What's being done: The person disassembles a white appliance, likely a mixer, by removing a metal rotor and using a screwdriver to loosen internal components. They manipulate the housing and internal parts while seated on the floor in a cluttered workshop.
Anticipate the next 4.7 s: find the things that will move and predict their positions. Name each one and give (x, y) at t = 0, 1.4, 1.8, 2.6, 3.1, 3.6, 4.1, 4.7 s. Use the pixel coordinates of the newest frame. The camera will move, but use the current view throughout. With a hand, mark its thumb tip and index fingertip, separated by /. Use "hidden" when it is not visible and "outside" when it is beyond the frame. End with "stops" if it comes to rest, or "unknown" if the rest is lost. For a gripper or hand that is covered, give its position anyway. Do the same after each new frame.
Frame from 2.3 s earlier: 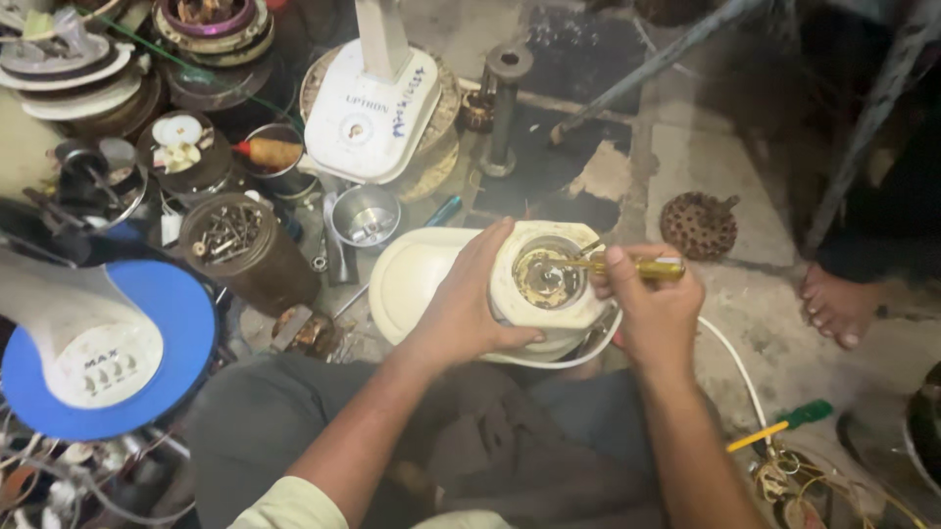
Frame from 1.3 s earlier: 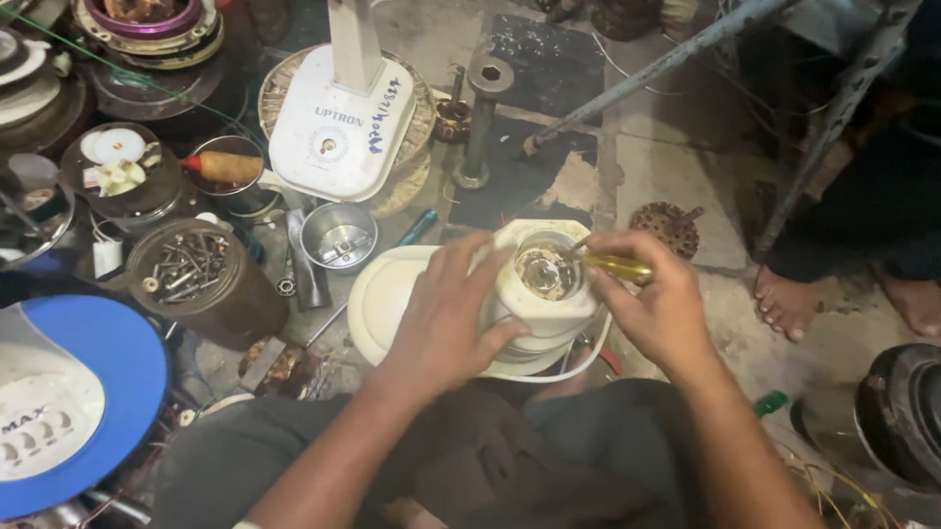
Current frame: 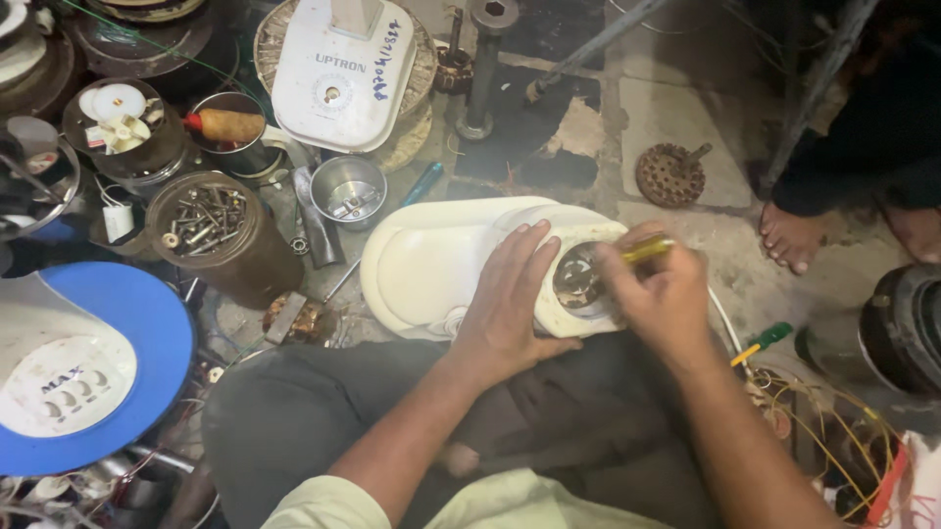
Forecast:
yellow-handled screwdriver: (635, 256) (671, 257) (665, 263) (657, 274) (651, 276) (652, 278) (655, 281) (645, 271)
right hand: (608, 252)/(624, 254) (641, 259)/(647, 257) (643, 260)/(648, 259) (631, 280)/(631, 272) (624, 280)/(624, 275) (626, 277)/(625, 274) (627, 279)/(626, 277) (620, 264)/(628, 252)

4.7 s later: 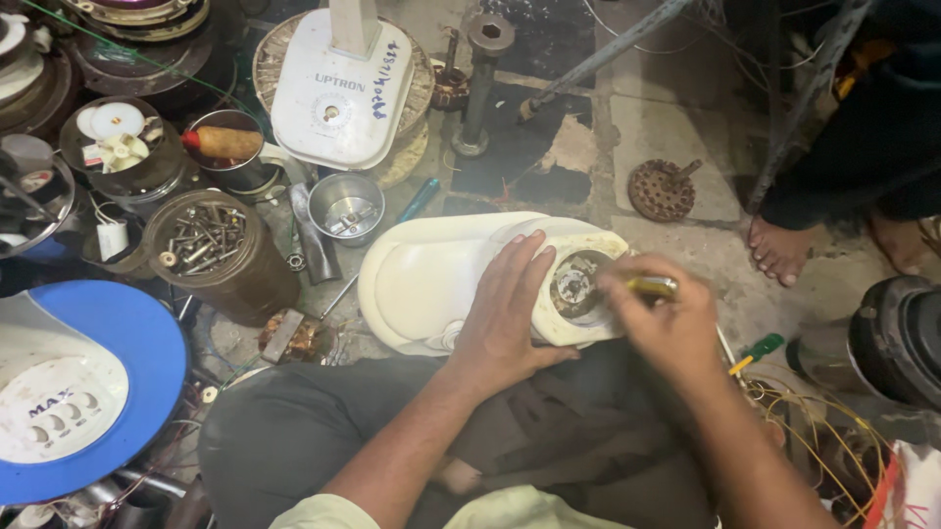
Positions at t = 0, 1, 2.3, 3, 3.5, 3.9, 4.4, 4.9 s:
yellow-handled screwdriver: (637, 284) (622, 314) (639, 288) (651, 286) (628, 302) (615, 325) (620, 313) (677, 299)
left hand: (572, 362)/(549, 250) (570, 361)/(548, 252) (572, 361)/(547, 253) (569, 371)/(550, 261) stops
right hand: (612, 276)/(619, 265) (603, 302)/(605, 289) (613, 282)/(615, 267) (611, 297)/(618, 285) (599, 316)/(605, 303) (598, 323)/(605, 315) (591, 318)/(596, 306) (647, 296)/(654, 289)

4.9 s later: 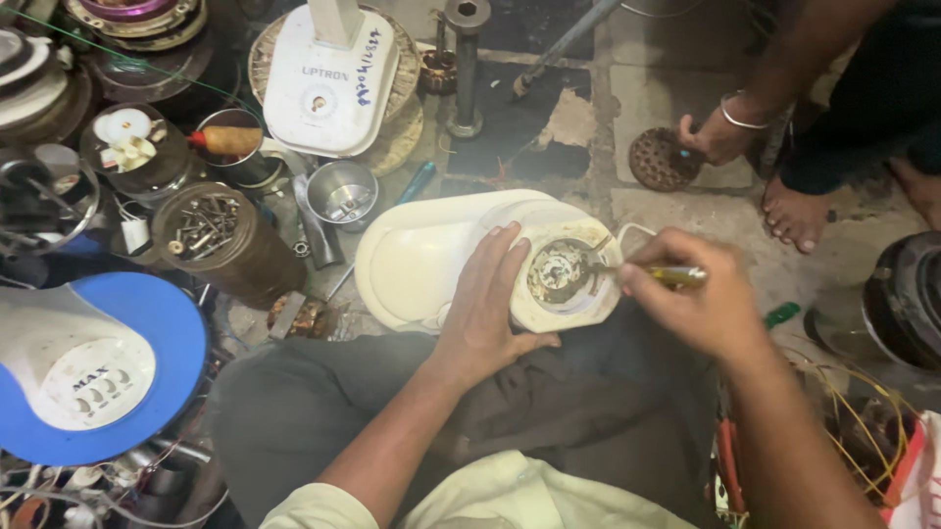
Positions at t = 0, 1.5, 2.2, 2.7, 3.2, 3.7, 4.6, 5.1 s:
white mixer base: (485, 264) (452, 267) (452, 269) (467, 263) (478, 253) (479, 262) (516, 155) (521, 164)
yellow-handled screwdriver: (657, 273) (637, 297) (641, 288) (661, 288) (646, 193) (656, 228) stops
left hand: (552, 347)/(524, 242) (544, 346)/(515, 243) (545, 345)/(514, 240) (548, 347)/(525, 244) (531, 251)/(487, 171) (358, 240)/(338, 263) (413, 86)/(400, 37) (415, 135)/(402, 97)
right hand: (622, 271)/(630, 263) (616, 304)/(606, 287) (601, 299)/(599, 286) (637, 279)/(636, 276) (628, 185)/(626, 187) (571, 211)/(577, 205) (660, 145)/(598, 122) (653, 160)/(604, 138)

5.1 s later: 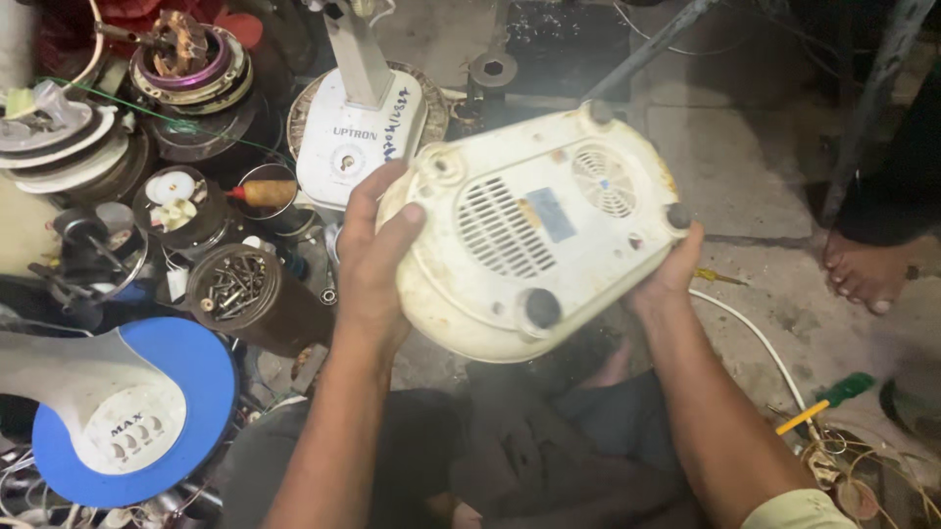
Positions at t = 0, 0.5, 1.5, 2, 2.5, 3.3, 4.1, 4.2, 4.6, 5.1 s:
white mixer base: (532, 228) (513, 272) (506, 317) (530, 299) (517, 321) (508, 311) stops
yellow-handled screwdriver: (713, 276) (713, 276) (713, 276) (713, 276) (713, 276) (713, 276) (687, 268) (678, 272) (786, 263) (688, 378)
dark brown cloth rag: (544, 448) (544, 448) (544, 448) (544, 448) (544, 448) (485, 446) (589, 401) (589, 382) (573, 406) (565, 413)
left hand: (409, 220)/(404, 177) (369, 309)/(364, 246) (378, 320)/(424, 297) (422, 338)/(460, 316) (415, 354)/(462, 332) (489, 458)/(483, 439) (544, 433)/(532, 415) (545, 404)/(540, 383) (511, 362)/(480, 326) (536, 378)/(536, 358)
right hand: (685, 214)/(631, 190) (729, 215)/(671, 193) (622, 234)/(598, 243) (636, 214)/(621, 218) (558, 212)/(546, 214) (524, 465)/(523, 442) (698, 281)/(687, 257) (691, 284)/(686, 270) (781, 274)/(784, 257) (643, 368)/(645, 344)

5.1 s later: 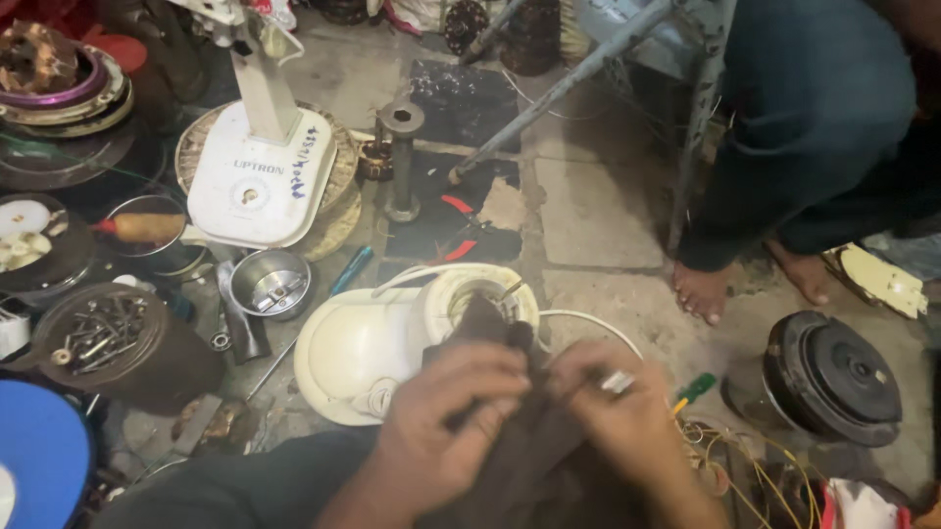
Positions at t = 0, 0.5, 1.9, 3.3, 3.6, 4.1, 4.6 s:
white mixer base: (419, 342) (443, 340) (448, 337) (456, 333) (460, 334) (438, 337) (436, 338)
yellow-handled screwdriver: (613, 384) (496, 345) (519, 357) (538, 331) (616, 326) (502, 315) (501, 335)
dark brown cloth rag: (522, 426) (559, 381) (580, 390) (601, 392) (628, 420) (586, 386) (580, 405)
left hand: (485, 398)/(485, 378) (458, 389)/(424, 289) (475, 390)/(429, 281) (478, 380)/(430, 274) (477, 380)/(428, 275) (469, 380)/(426, 274) (466, 379)/(426, 276)
right hand: (576, 379)/(576, 357) (459, 388)/(484, 307) (512, 387)/(503, 326) (554, 343)/(550, 323) (604, 363)/(582, 362) (513, 327)/(501, 295) (533, 324)/(531, 322)

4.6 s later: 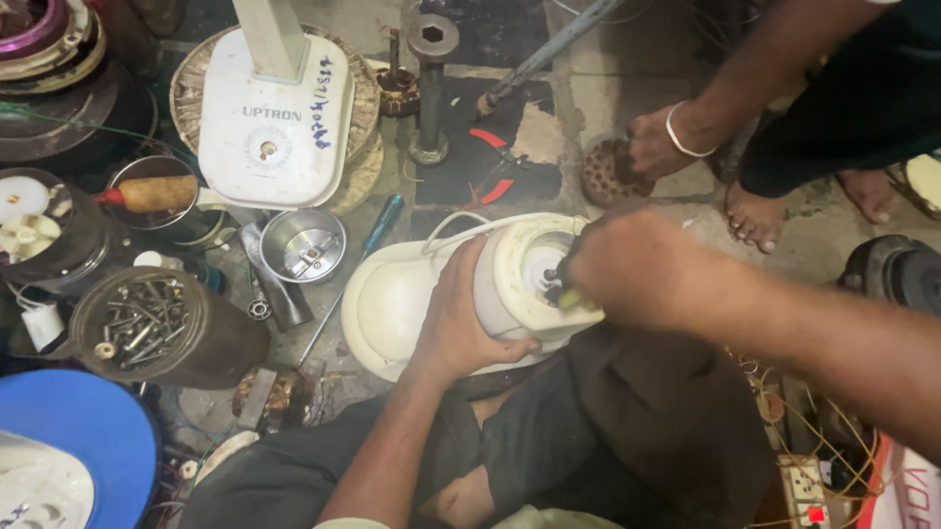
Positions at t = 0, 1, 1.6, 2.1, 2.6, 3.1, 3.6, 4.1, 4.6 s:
white mixer base: (470, 297) (496, 290) (473, 299) (479, 310) (475, 305) (481, 312) (489, 337) stops
yellow-handled screwdriver: (568, 298) (625, 231) (553, 315) (588, 266) (584, 286) (682, 333) (883, 347) (678, 399) (676, 390)
dark brown cloth rag: (654, 367) (656, 366) (639, 344) (667, 329) (661, 343) (659, 357) (674, 408) stops
left hand: (532, 347)/(481, 238) (538, 346)/(488, 236) (534, 352)/(484, 238) (540, 353)/(487, 241) (539, 352)/(486, 238) (541, 364)/(490, 237) (563, 408)/(512, 305) (567, 404)/(519, 300) (567, 406)/(521, 302)
right hand: (607, 287)/(601, 284) (647, 245)/(672, 243) (587, 331)/(554, 313) (646, 259)/(654, 257) (622, 296)/(565, 253) (667, 315)/(638, 323) (809, 351)/(773, 340) (647, 377)/(641, 362) (653, 370)/(651, 356)

